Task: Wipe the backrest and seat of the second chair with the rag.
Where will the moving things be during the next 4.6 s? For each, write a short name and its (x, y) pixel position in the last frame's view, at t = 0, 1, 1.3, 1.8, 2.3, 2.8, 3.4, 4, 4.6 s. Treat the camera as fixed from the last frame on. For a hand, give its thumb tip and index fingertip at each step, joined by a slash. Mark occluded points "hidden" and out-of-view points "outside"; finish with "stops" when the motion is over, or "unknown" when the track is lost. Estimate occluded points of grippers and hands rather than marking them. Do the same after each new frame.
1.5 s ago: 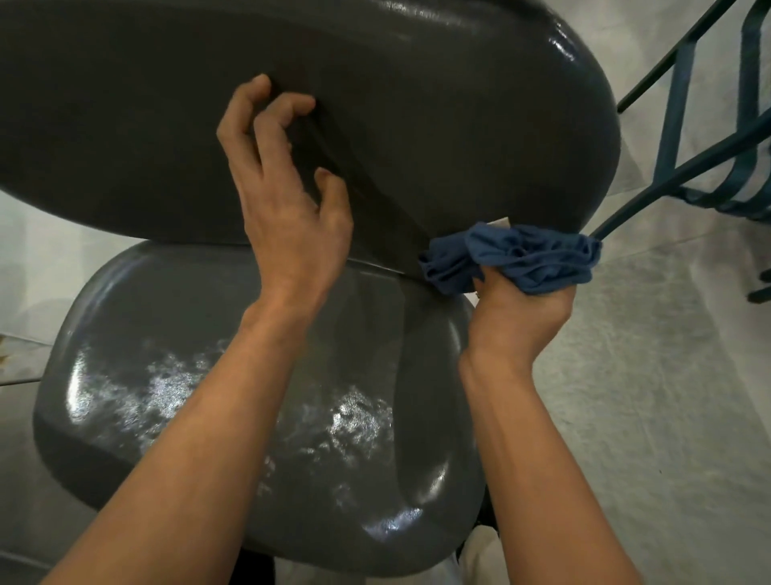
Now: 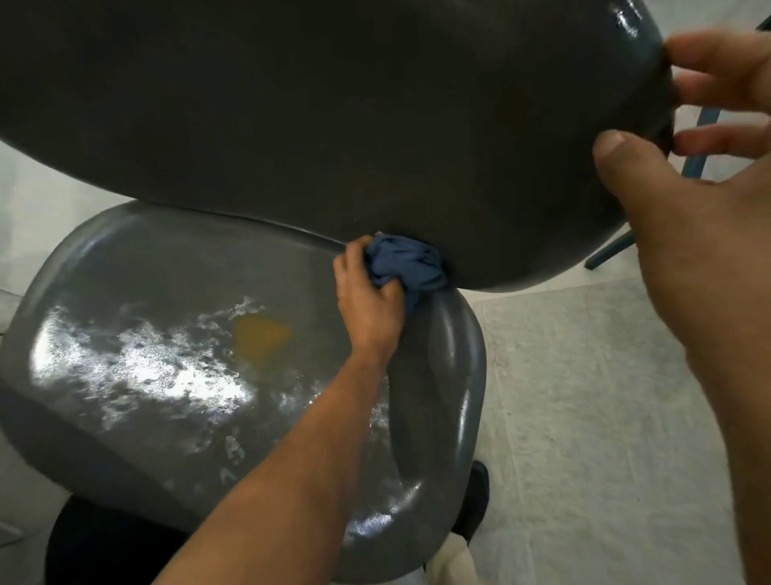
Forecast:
blue cloth rag: (406, 265) (382, 218) (480, 199) (460, 232) (423, 340) (306, 445) (275, 454) (323, 460) (243, 458)
left hand: (391, 281)/(382, 244) (379, 218)/(361, 202) (458, 209)/(446, 148) (457, 229)/(439, 200) (423, 329)/(426, 313) (280, 420)/(302, 392) (234, 477)/(225, 497) (298, 483)/(278, 492) (264, 481)/(241, 456)
right hand: (607, 98)/(679, 8) (598, 147)/(676, 51) (598, 147)/(672, 53) (602, 148)/(663, 55) (420, 353)/(427, 253) (322, 367)/(309, 367) (316, 439)/(302, 420) (338, 435)/(323, 414) (332, 356)/(334, 294)

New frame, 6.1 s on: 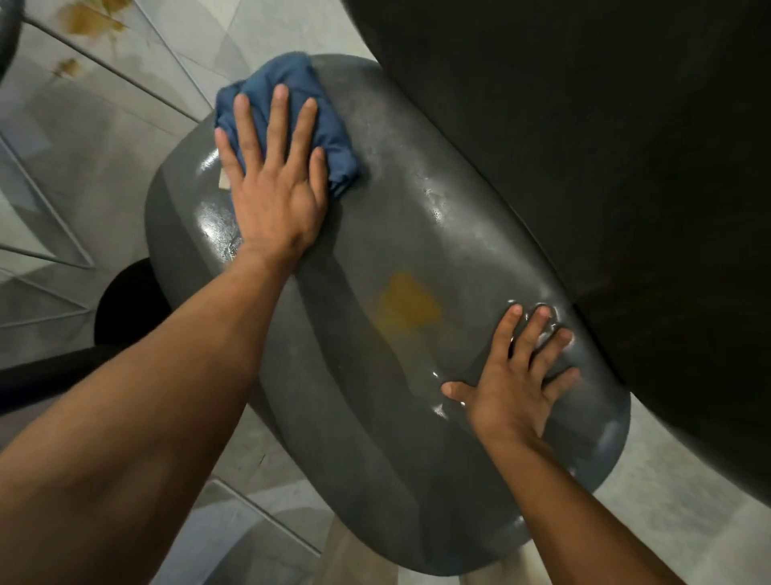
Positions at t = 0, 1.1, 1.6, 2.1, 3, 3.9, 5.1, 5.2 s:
blue cloth rag: (289, 121) (384, 177) (380, 185) (414, 196) (377, 313) (436, 329) (521, 316) (546, 344)
left hand: (315, 153)/(300, 105) (406, 218)/(406, 171) (412, 219)/(411, 167) (454, 227)/(457, 185) (405, 335)/(407, 289) (442, 362)/(442, 313) (555, 350)/(546, 300) (578, 386)/(571, 335)
right hand: (438, 378)/(524, 307) (440, 378)/(526, 309) (439, 378)/(530, 305) (442, 379)/(527, 306) (444, 385)/(528, 310) (515, 450)/(610, 406) (531, 461)/(616, 410) (531, 461)/(617, 411)

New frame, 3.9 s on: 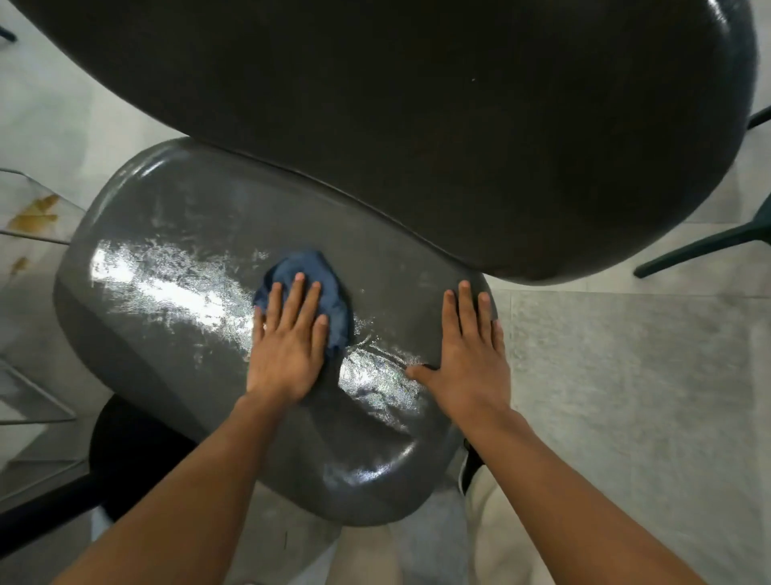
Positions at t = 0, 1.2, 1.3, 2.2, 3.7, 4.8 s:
blue cloth rag: (306, 296) (363, 253) (387, 263) (392, 293) (396, 268) (347, 385)
left hand: (320, 318)/(311, 283) (396, 265)/(384, 236) (420, 281)/(413, 252) (424, 320)/(421, 279) (432, 281)/(425, 245) (364, 388)/(343, 357)
right hand: (407, 361)/(456, 285) (425, 364)/(464, 287) (425, 364)/(464, 287) (425, 370)/(458, 288) (447, 364)/(458, 286) (480, 355)/(490, 313)

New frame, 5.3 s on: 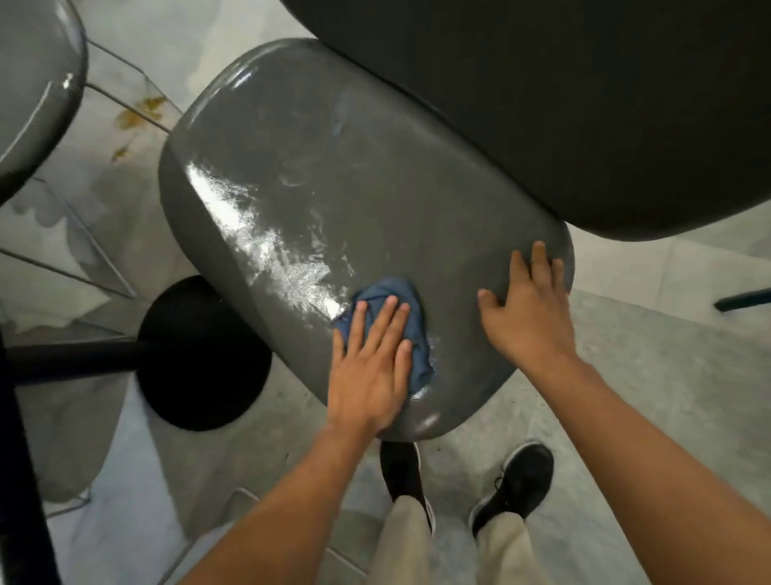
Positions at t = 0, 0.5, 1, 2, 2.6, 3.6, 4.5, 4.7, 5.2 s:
blue cloth rag: (388, 326) (378, 242) (305, 239) (530, 255) (476, 264) (362, 331) (359, 309) (452, 240) (503, 302)
left hand: (404, 344)/(399, 309) (407, 251)/(395, 221) (330, 243)/(308, 219) (565, 286)/(561, 250) (508, 281)/(496, 246) (371, 356)/(379, 322) (378, 316)/(364, 285) (478, 253)/(467, 221) (526, 323)/(528, 285)
right hand: (485, 288)/(522, 247) (461, 312)/(509, 252) (461, 311)/(506, 251) (582, 294)/(574, 265) (540, 297)/(555, 265) (434, 321)/(465, 276) (539, 315)/(559, 271) (573, 311)/(573, 281) (572, 307)/(560, 285)

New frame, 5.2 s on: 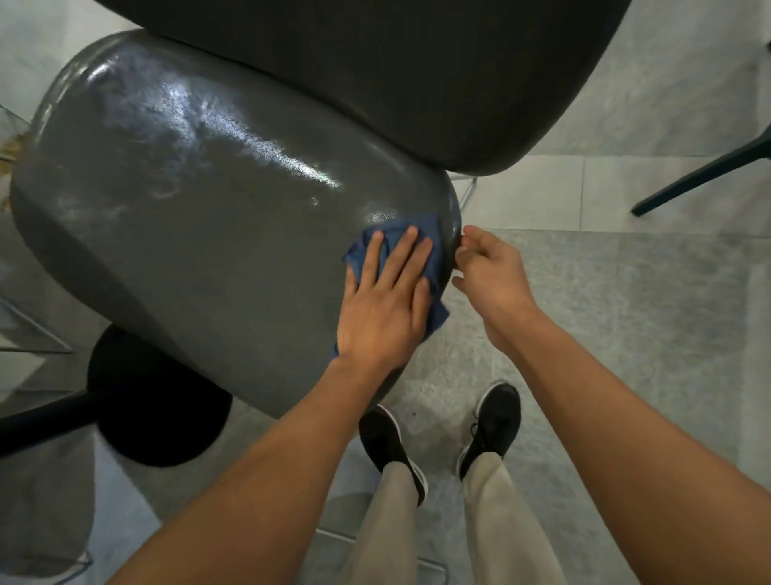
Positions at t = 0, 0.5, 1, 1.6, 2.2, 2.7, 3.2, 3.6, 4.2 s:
blue cloth rag: (398, 265) (410, 260) (352, 323) (281, 336) (306, 331) (273, 272) (275, 272) (379, 324) (366, 289)
left hand: (421, 280)/(419, 242) (435, 282)/(436, 245) (370, 343)/(368, 304) (298, 351)/(293, 315) (335, 345)/(334, 309) (306, 272)/(295, 243) (296, 270)/(281, 242) (393, 353)/(401, 310) (378, 296)/(378, 261)
right hand: (460, 254)/(442, 235) (483, 231)/(452, 235) (431, 250)/(455, 218) (347, 260)/(355, 218) (359, 293)/(355, 249) (364, 289)/(355, 250) (414, 281)/(410, 246) (458, 261)/(452, 231) (407, 286)/(412, 255)

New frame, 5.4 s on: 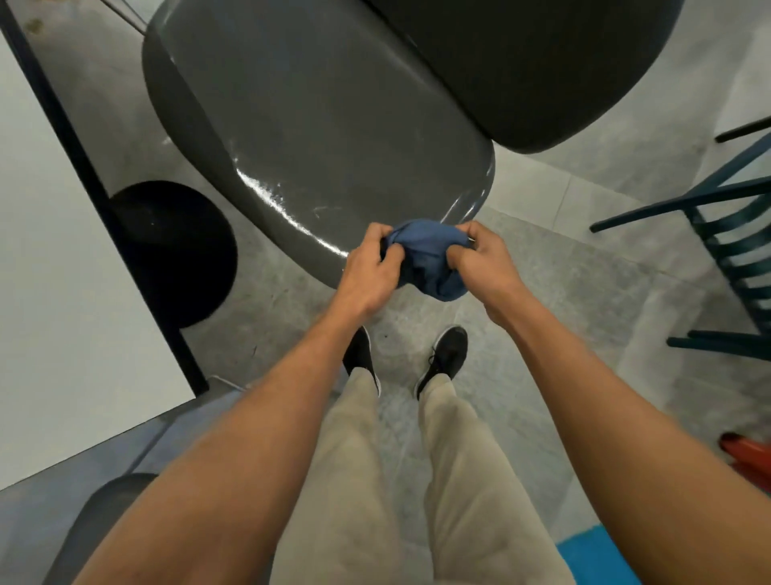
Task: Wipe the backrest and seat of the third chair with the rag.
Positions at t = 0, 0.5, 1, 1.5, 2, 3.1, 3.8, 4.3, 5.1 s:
blue cloth rag: (429, 256) (421, 282) (450, 390) (504, 581) outside outside hidden hidden hidden
left hand: (396, 245)/(397, 241) (355, 273)/(365, 241) (377, 372)/(384, 376) outside outside outside unknown
right hand: (455, 257)/(448, 245) (478, 277)/(460, 233) (524, 357)/(489, 341) (553, 540)/(538, 525) outside outside unknown

